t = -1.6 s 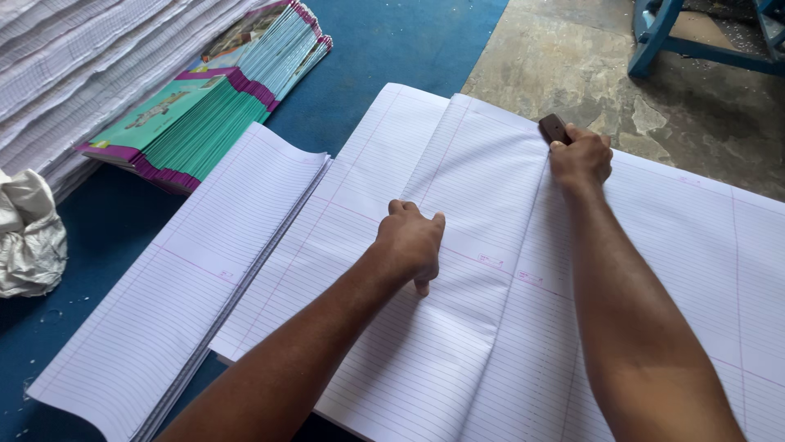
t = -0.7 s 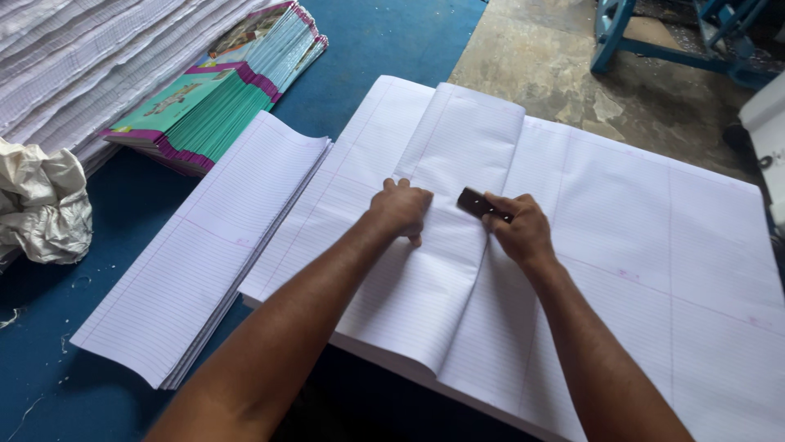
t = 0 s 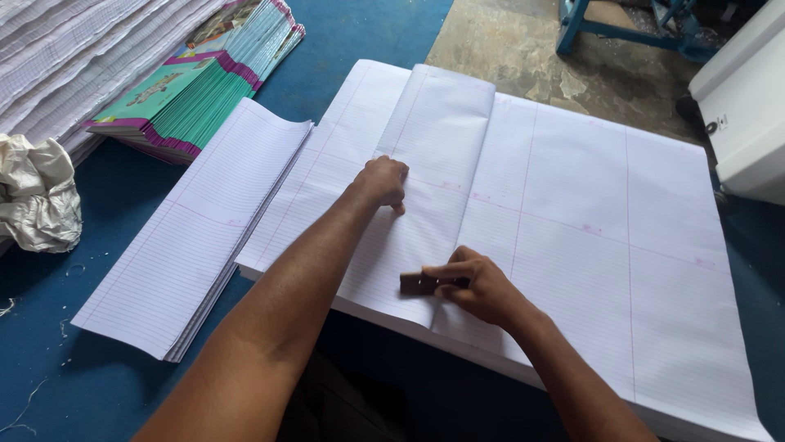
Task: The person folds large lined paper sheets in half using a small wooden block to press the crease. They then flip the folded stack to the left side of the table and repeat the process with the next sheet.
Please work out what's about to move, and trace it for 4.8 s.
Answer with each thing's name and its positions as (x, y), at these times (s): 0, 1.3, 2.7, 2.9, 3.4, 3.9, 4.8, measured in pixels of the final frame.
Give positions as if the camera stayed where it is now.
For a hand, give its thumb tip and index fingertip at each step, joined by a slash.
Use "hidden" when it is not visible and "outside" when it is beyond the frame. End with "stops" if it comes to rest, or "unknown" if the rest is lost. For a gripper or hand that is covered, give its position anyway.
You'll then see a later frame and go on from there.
small dark wooden block: (426, 285) (756, 334) hidden hidden hidden hidden hidden
narrow folded bundle of lined sheets: (420, 194) (424, 196) (437, 184) (457, 167) (461, 181) (443, 197) (236, 169)
left hand: (406, 211)/(402, 186) (413, 214)/(420, 209) (458, 181)/(447, 165) (468, 152)/(456, 132) (440, 156)/(438, 149) (407, 202)/(397, 193) (201, 171)/(198, 148)
right hand: (436, 292)/(424, 275) (763, 353)/(781, 329) (653, 270)/(661, 246) (565, 241)/(566, 233) (504, 229)/(496, 236) (465, 245)/(478, 236) (227, 230)/(257, 206)

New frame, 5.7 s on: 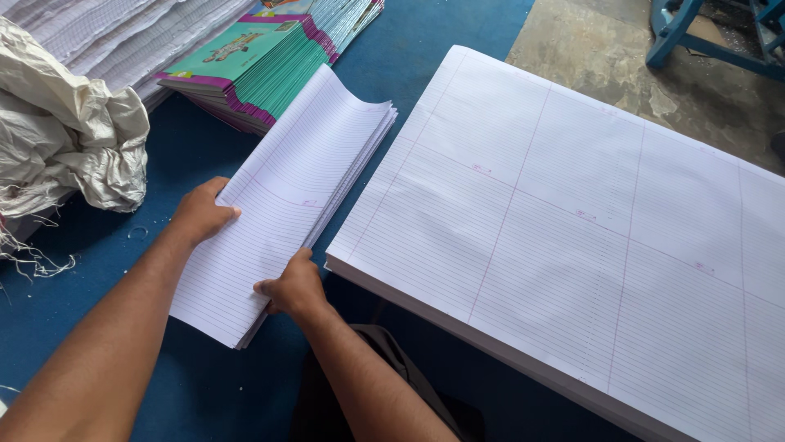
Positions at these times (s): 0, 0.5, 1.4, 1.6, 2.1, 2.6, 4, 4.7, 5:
left hand: (237, 211)/(233, 185) (242, 209)/(235, 187) (238, 220)/(210, 200) (235, 195)/(208, 164) (336, 150)/(330, 147) (477, 250)/(473, 244) (761, 407)/(754, 387) outside outside
right hand: (258, 281)/(299, 258) (260, 280)/(302, 261) (258, 284)/(315, 243) (260, 281)/(297, 242) (334, 234)/(331, 226) (531, 277)/(534, 273) outside outside outside

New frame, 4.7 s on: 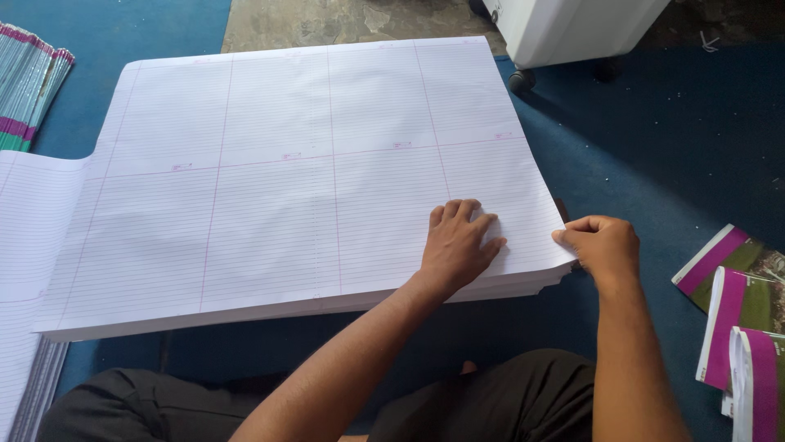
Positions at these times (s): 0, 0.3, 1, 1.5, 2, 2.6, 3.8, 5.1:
left hand: (502, 242)/(492, 220) (502, 241)/(492, 221) (519, 201)/(510, 192) (460, 148)/(479, 160) (438, 132)/(465, 142) (440, 126)/(458, 138) (489, 136)/(450, 117) (488, 148)/(469, 111)
right hand: (557, 234)/(563, 235) (557, 231)/(564, 232) (565, 247)/(570, 272) (535, 260)/(559, 277) (534, 266)/(561, 275) (533, 272)/(557, 281) stops

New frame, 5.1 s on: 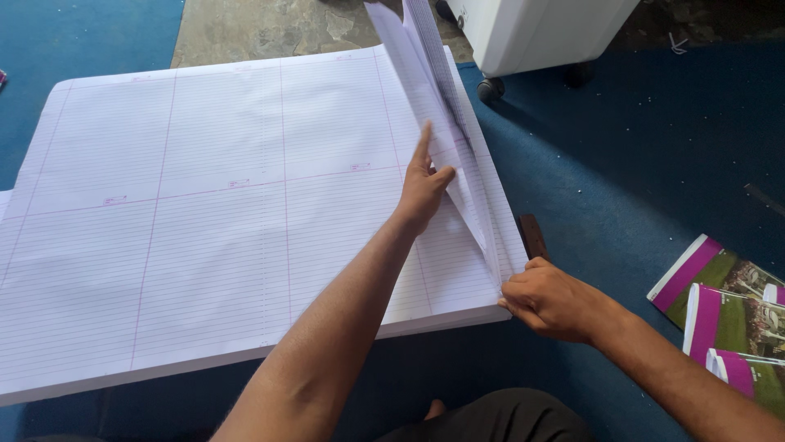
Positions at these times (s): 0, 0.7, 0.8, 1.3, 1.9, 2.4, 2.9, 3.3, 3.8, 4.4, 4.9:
left hand: (451, 170)/(430, 130) (461, 158)/(450, 150) (459, 158)/(449, 151) (456, 161)/(455, 152) (453, 175)/(422, 130) (461, 158)/(455, 153) (459, 158)/(453, 154) (458, 159)/(454, 155) (454, 162)/(456, 168) (455, 160)/(455, 167) (437, 152)/(414, 136)
right hand: (499, 306)/(525, 321) (497, 308)/(525, 320) (498, 308)/(524, 319) (498, 308)/(521, 319) (497, 309)/(522, 320) (496, 307)/(524, 320) (497, 310)/(520, 319) (496, 310)/(519, 319) (499, 309)/(524, 314) (473, 154)/(472, 169) (491, 184)/(487, 195)

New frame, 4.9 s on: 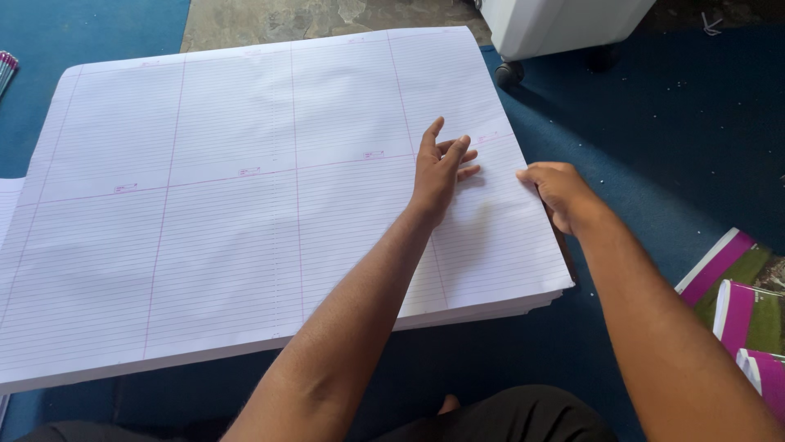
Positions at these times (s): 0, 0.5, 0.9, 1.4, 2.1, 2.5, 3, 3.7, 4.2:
wide bundle of large lined sheets: (296, 173) (299, 173) (281, 180) (249, 187) (218, 191) (173, 195) (149, 201) (148, 202) (154, 198)
left hand: (463, 137)/(438, 121) (485, 143)/(484, 147) (451, 134)/(447, 145) (318, 167)/(312, 174) (143, 207)/(136, 208) (79, 220)/(66, 223) (26, 223)/(16, 230) (35, 224)/(26, 230) (35, 225)/(28, 226)
right hand: (519, 171)/(513, 183) (520, 159)/(528, 170) (448, 152)/(456, 154) (351, 177)/(368, 177) (289, 190)/(323, 141) (245, 196)/(278, 142) (224, 205)/(256, 146) (234, 176)/(267, 141) (246, 194)/(268, 146)

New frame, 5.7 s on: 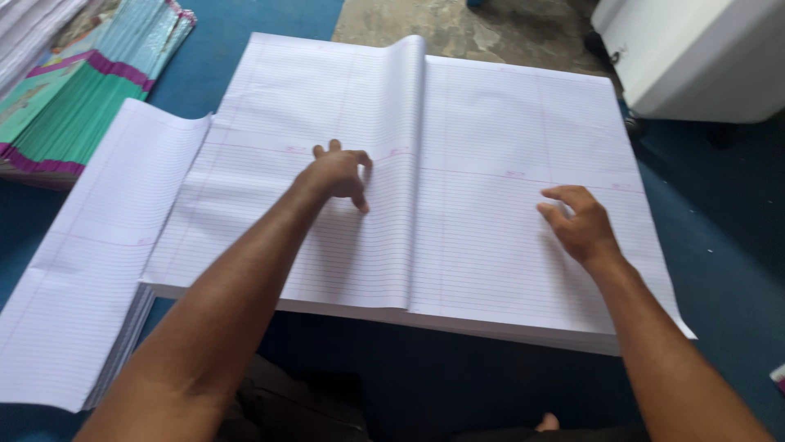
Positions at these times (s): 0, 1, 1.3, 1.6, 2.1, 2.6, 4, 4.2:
small dark wooden block: hidden (662, 290) (672, 273) (695, 229) (489, 184) (397, 220) (434, 73) (439, 60)
wide bundle of large lined sheets: (300, 166) (310, 164) (307, 162) (310, 163) (301, 163) (307, 164) (317, 165) (314, 161)
right hand: (542, 207)/(545, 196) (664, 310)/(672, 302) (671, 294)/(683, 289) (696, 253)/(711, 232) (501, 202)/(499, 163) (417, 233)/(400, 207) (448, 87)/(445, 64) (450, 75)/(452, 53)

